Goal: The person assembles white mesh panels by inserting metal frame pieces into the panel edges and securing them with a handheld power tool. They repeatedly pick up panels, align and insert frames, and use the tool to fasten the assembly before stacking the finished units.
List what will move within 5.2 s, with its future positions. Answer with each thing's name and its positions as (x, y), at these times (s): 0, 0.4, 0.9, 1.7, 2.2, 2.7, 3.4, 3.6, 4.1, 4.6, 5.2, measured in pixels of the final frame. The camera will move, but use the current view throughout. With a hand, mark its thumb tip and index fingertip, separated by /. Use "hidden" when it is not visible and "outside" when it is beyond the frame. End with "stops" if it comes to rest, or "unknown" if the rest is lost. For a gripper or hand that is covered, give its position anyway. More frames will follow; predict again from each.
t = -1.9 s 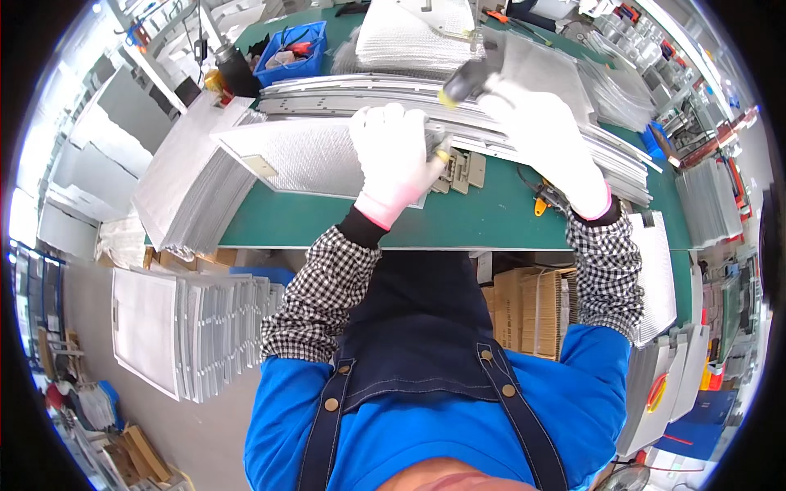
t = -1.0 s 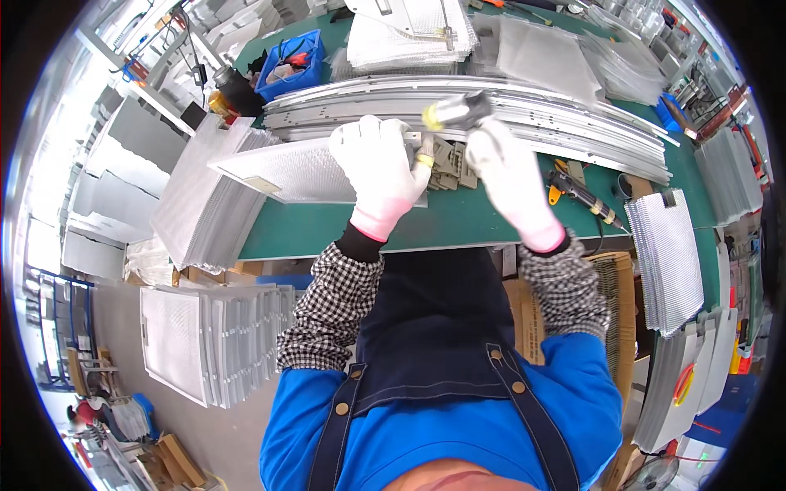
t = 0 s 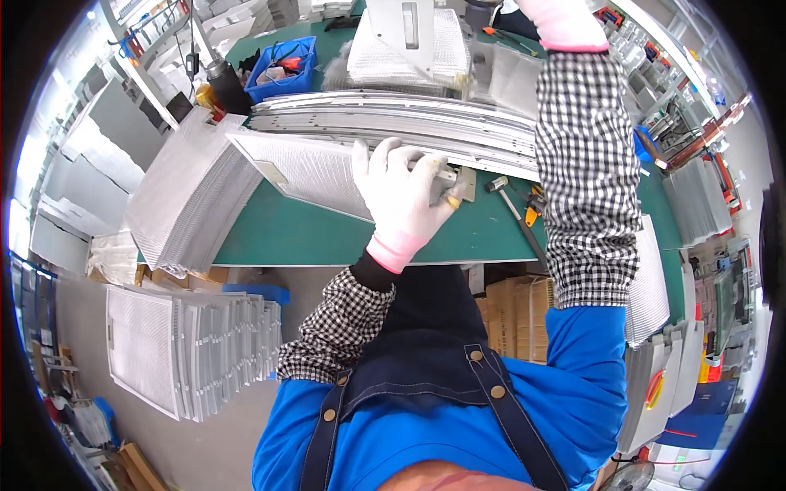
aluminium-framed mesh panel: (329, 176) (340, 167) (346, 164) (333, 169) (323, 246) (422, 253) (419, 261) (419, 262) (409, 279) (421, 257) (200, 229)
power screwdriver with grey screw feeder: (424, 25) (409, 70) (429, 72) (468, 86) (464, 134) (407, 124) (366, 138) (368, 138) (490, 188) (384, 126) (441, 16)
left hand: (454, 179)/(442, 164) (457, 170)/(451, 146) (460, 177)/(457, 150) (457, 184)/(443, 157) (199, 245)/(214, 230) (397, 225)/(386, 209) (392, 234)/(405, 204) (396, 238)/(406, 210) (407, 255)/(406, 245) (389, 233)/(379, 201) (127, 286)/(123, 276)

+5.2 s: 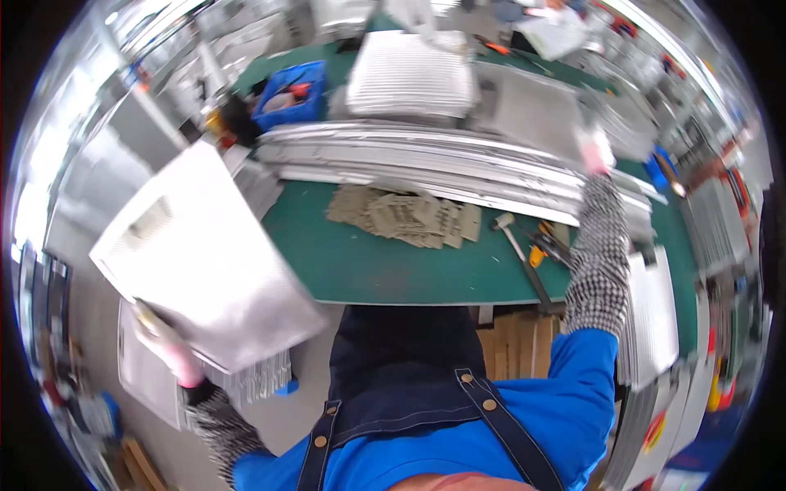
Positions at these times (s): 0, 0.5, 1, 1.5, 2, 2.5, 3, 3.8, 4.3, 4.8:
aluminium-framed mesh panel: (206, 260) (147, 355) stops
notched silver mesh sheet: (177, 253) (177, 253) (177, 253) (154, 237) (108, 228) (408, 297) (429, 290) (424, 289) (398, 293) (394, 289)
thin grey mesh sheet: (538, 110) (538, 110) (550, 115) (563, 120) (607, 130) (629, 159) (618, 177) (665, 176) (424, 293) (418, 297)
left hand: (140, 304)/(137, 293) (125, 400)/(127, 400) (126, 225)/(117, 218) (261, 147)/(248, 136) (40, 162)/(56, 122) (321, 190)/(362, 175) (326, 192)/(372, 188) (327, 198)/(369, 194) (328, 200)/(374, 198) (322, 204)/(376, 195)
right hand: (573, 125)/(591, 123) (609, 124)/(613, 123) (642, 154)/(645, 136) (628, 163)/(620, 156) (649, 173)/(640, 157) (630, 185)/(627, 170) (614, 190)/(611, 179) (649, 221)/(646, 201) (479, 291)/(479, 270) (475, 297)/(473, 275)

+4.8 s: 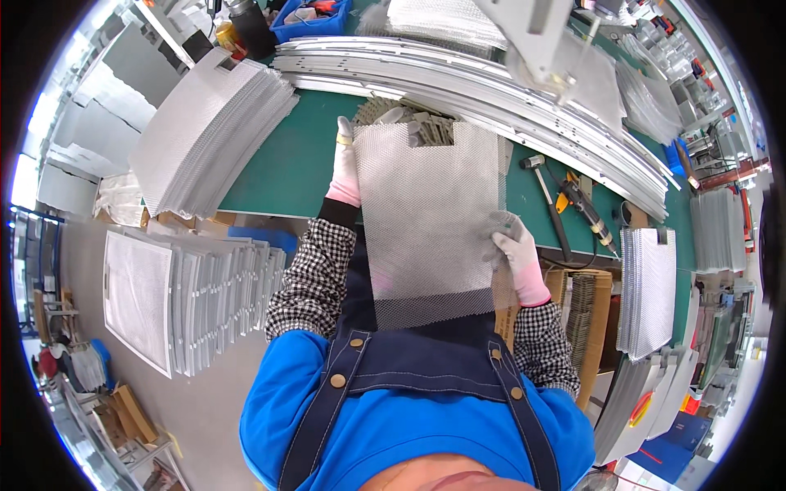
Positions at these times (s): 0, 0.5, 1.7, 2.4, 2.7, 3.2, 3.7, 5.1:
thin grey mesh sheet: (436, 228) (432, 226) (430, 211) hidden hidden hidden hidden hidden
notched silver mesh sheet: (445, 15) (445, 15) (422, 23) (427, 226) (432, 226) (424, 217) (418, 213) hidden
thin grey mesh sheet: (589, 81) (589, 81) (589, 81) (589, 81) (589, 81) (589, 81) (580, 63) (444, 230)
left hand: (342, 116)/(401, 114) (360, 122)/(400, 118) (354, 125)/(389, 121) (339, 120)/(400, 119) (350, 119)/(397, 123) (345, 121)/(384, 121) (344, 123)/(385, 123) (342, 118)/(397, 120)
right hand: (495, 235)/(494, 212) (539, 139)/(541, 126) (492, 52)/(494, 36) (494, 240)/(492, 217) (493, 243)/(493, 222) (613, 105)/(628, 108) (594, 95)/(604, 103) (508, 230)/(500, 213)

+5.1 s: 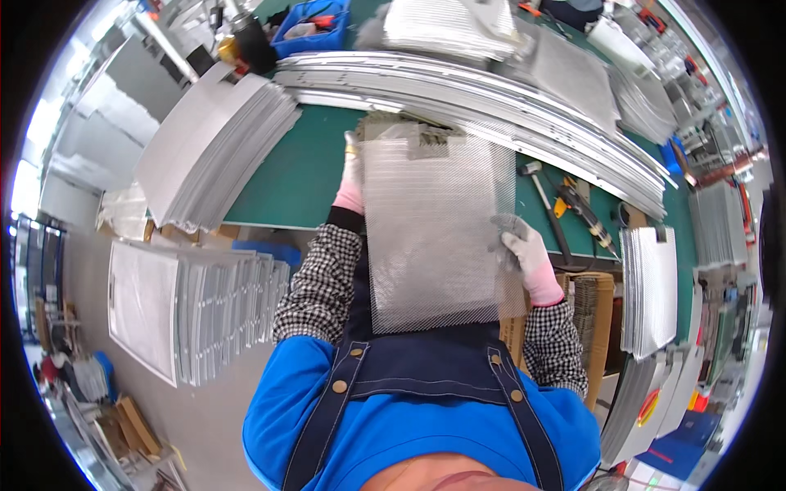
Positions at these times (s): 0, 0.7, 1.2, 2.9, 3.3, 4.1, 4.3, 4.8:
thin grey mesh sheet: (445, 233) (436, 232) (412, 222) hidden hidden hidden hidden hidden
notched silver mesh sheet: (656, 288) (656, 288) (651, 284) (427, 225) (370, 178) (439, 260) (451, 267) (451, 252)
beige plastic handle plate: (497, 162) (497, 162) (497, 162) (497, 162) (497, 162) (497, 162) (497, 162) (541, 127)
left hand: (344, 130)/(396, 132) (343, 140)/(376, 138) (333, 130)/(356, 130) (327, 133)/(382, 126) (181, 114)/(247, 75) (377, 218)/(425, 181) (370, 261)/(432, 204) (385, 196)/(425, 174)
right hand: (506, 232)/(498, 217) (491, 243)/(484, 233) (641, 287)/(659, 280) (502, 204)/(504, 188) (439, 235)/(440, 188) (477, 304)/(473, 293) (521, 197)/(512, 181) (530, 138)/(543, 119)

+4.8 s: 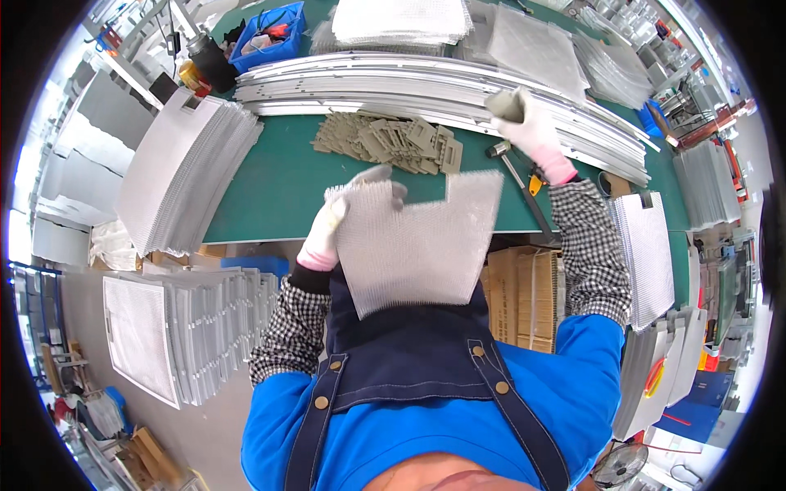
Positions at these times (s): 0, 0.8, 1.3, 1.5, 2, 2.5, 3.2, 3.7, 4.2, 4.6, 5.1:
notched silver mesh sheet: (415, 248) (417, 246) (419, 249) (419, 249) (414, 243) (412, 251) (413, 243) (416, 228) stops
beige plastic handle plate: (504, 107) (427, 177) (424, 175) (422, 180) (418, 181) (431, 198) (415, 177) (420, 167) stops
long aluminium frame strip: hidden hidden hidden hidden hidden hidden hidden hidden hidden (456, 76) (473, 71)
left hand: (342, 201)/(387, 171) (366, 185)/(354, 143) (400, 200)/(385, 178) (403, 198)/(387, 174) (382, 175)/(390, 162) (417, 223)/(422, 201) (380, 180)/(381, 157) (357, 160)/(360, 151) (356, 155)/(359, 152) (362, 154)/(365, 152) (352, 157)/(355, 154)
right hand: (494, 119)/(506, 98) (444, 170)/(438, 164) (447, 169)/(433, 153) (437, 171)/(428, 159) (457, 184)/(446, 164) (456, 201)/(450, 184) (432, 175)/(407, 156) (540, 112)/(538, 95) (542, 116)/(542, 111) (543, 119)/(546, 110) (568, 104)/(565, 86)

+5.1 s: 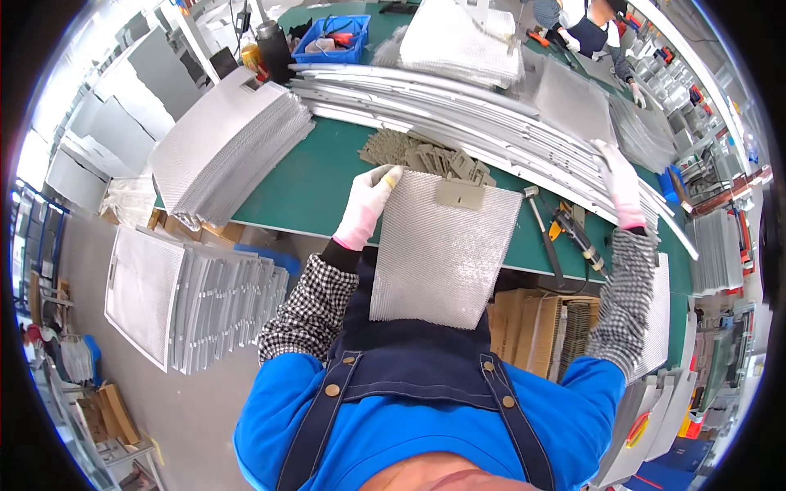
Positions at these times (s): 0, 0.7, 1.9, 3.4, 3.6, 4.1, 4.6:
beige plastic handle plate: (459, 195) (472, 212) (479, 235) (448, 222) (442, 226) (432, 223) (420, 213)
long aluminium frame strip: (516, 117) (387, 174) (411, 210) (418, 212) (421, 212) (418, 203) (411, 194)
left hand: (398, 170)/(400, 169) (413, 192)/(411, 197) (434, 218)/(427, 196) (409, 208)/(415, 182) (406, 221)/(397, 207) (402, 211)/(391, 200) (394, 204)/(380, 194)
right hand: (594, 160)/(594, 142) (439, 186)/(435, 172) (475, 234)/(470, 218) (517, 237)/(524, 227) (517, 236)/(519, 225) (504, 256)/(505, 243) (485, 241)/(491, 228)

